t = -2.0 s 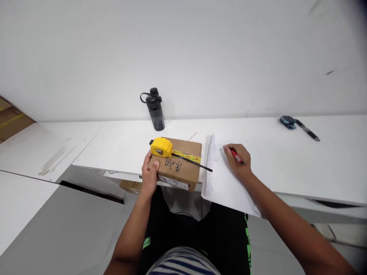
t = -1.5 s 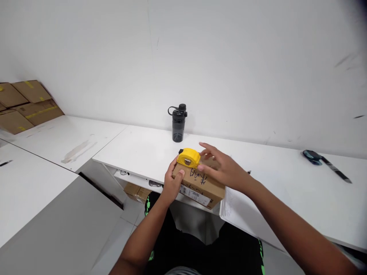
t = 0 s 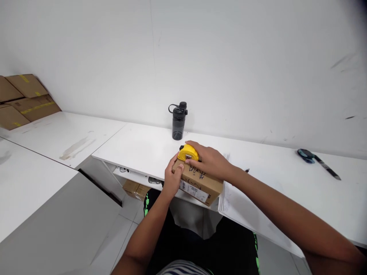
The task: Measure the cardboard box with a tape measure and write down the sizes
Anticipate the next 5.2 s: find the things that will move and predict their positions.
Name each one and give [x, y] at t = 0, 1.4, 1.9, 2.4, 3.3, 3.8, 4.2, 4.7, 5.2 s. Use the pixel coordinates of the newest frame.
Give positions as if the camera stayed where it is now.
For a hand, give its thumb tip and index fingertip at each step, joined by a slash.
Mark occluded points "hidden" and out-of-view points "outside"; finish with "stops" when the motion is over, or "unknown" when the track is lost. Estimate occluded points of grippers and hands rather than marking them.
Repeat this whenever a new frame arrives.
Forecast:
small cardboard box with yellow tape: [200, 182] [201, 173] [206, 171] [202, 172] [193, 174] [185, 166] [186, 174] stops
yellow tape measure: [188, 154] [224, 168] [242, 187] [221, 169] [219, 152] [198, 149] [172, 147] [174, 147] [175, 148]
left hand: [180, 164]/[179, 153] [192, 159]/[193, 151] [193, 158]/[195, 150] [192, 158]/[195, 150] [170, 168]/[173, 161] [161, 151]/[166, 149] [172, 157]/[168, 147] [168, 157]/[167, 148] [169, 158]/[171, 149]
right hand: [188, 158]/[185, 143] [222, 173]/[221, 158] [241, 192]/[244, 173] [220, 173]/[223, 158] [218, 154]/[224, 141] [196, 154]/[200, 137] [173, 153]/[168, 136] [174, 152]/[171, 133] [177, 152]/[172, 139]

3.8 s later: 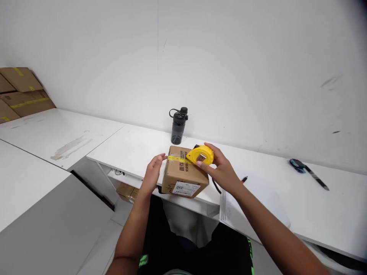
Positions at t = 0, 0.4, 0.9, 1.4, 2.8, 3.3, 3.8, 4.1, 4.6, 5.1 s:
small cardboard box with yellow tape: [185, 172] [186, 180] [187, 181] [186, 182] [183, 183] [184, 166] [186, 152] stops
yellow tape measure: [200, 155] [174, 152] [176, 152] [177, 153] [182, 155] [223, 159] [224, 194] [223, 192] [225, 177] [220, 176]
red and black pen: [243, 181] [243, 181] [243, 181] [243, 181] [243, 181] [243, 181] [243, 181] [243, 181] [240, 173] [261, 184]
left hand: [162, 155]/[167, 154] [173, 163]/[169, 152] [169, 162]/[168, 152] [170, 163]/[171, 154] [169, 161]/[173, 154] [170, 160]/[171, 150] [220, 203]/[206, 169] [233, 200]/[225, 178] [234, 187]/[230, 172] [229, 180]/[226, 175]
right hand: [199, 161]/[202, 144] [175, 158]/[170, 141] [176, 158]/[174, 138] [178, 157]/[174, 144] [182, 161]/[178, 147] [219, 168]/[233, 148] [230, 194]/[219, 184] [244, 194]/[233, 189] [247, 179]/[241, 176] [248, 173]/[238, 182]

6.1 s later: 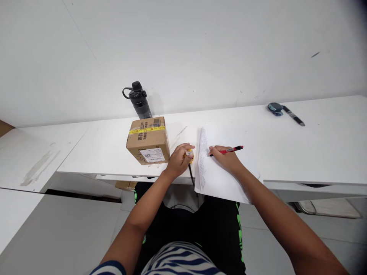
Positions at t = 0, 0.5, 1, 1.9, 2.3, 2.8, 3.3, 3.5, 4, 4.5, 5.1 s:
yellow tape measure: [189, 155] [188, 156] [188, 156] [188, 158] [189, 157] [188, 156] [187, 176] [180, 194] [167, 178] [182, 120] [174, 126]
red and black pen: [227, 150] [228, 151] [228, 150] [228, 150] [230, 149] [227, 148] [197, 157] stops
left hand: [192, 155]/[193, 150] [189, 151]/[195, 150] [189, 152]/[194, 150] [192, 155]/[193, 155] [194, 156]/[194, 153] [193, 156]/[194, 152] [181, 175]/[183, 168] [170, 206]/[178, 200] [146, 183]/[148, 189] [121, 134]/[118, 143] [130, 136]/[126, 146]
right hand: [210, 148]/[209, 156] [211, 148]/[210, 157] [212, 147]/[211, 156] [213, 146]/[213, 156] [214, 145]/[213, 155] [219, 142]/[219, 139] [197, 160]/[186, 155] [188, 195]/[177, 185] [165, 189]/[170, 170] [182, 129]/[188, 104] [172, 134]/[175, 114]

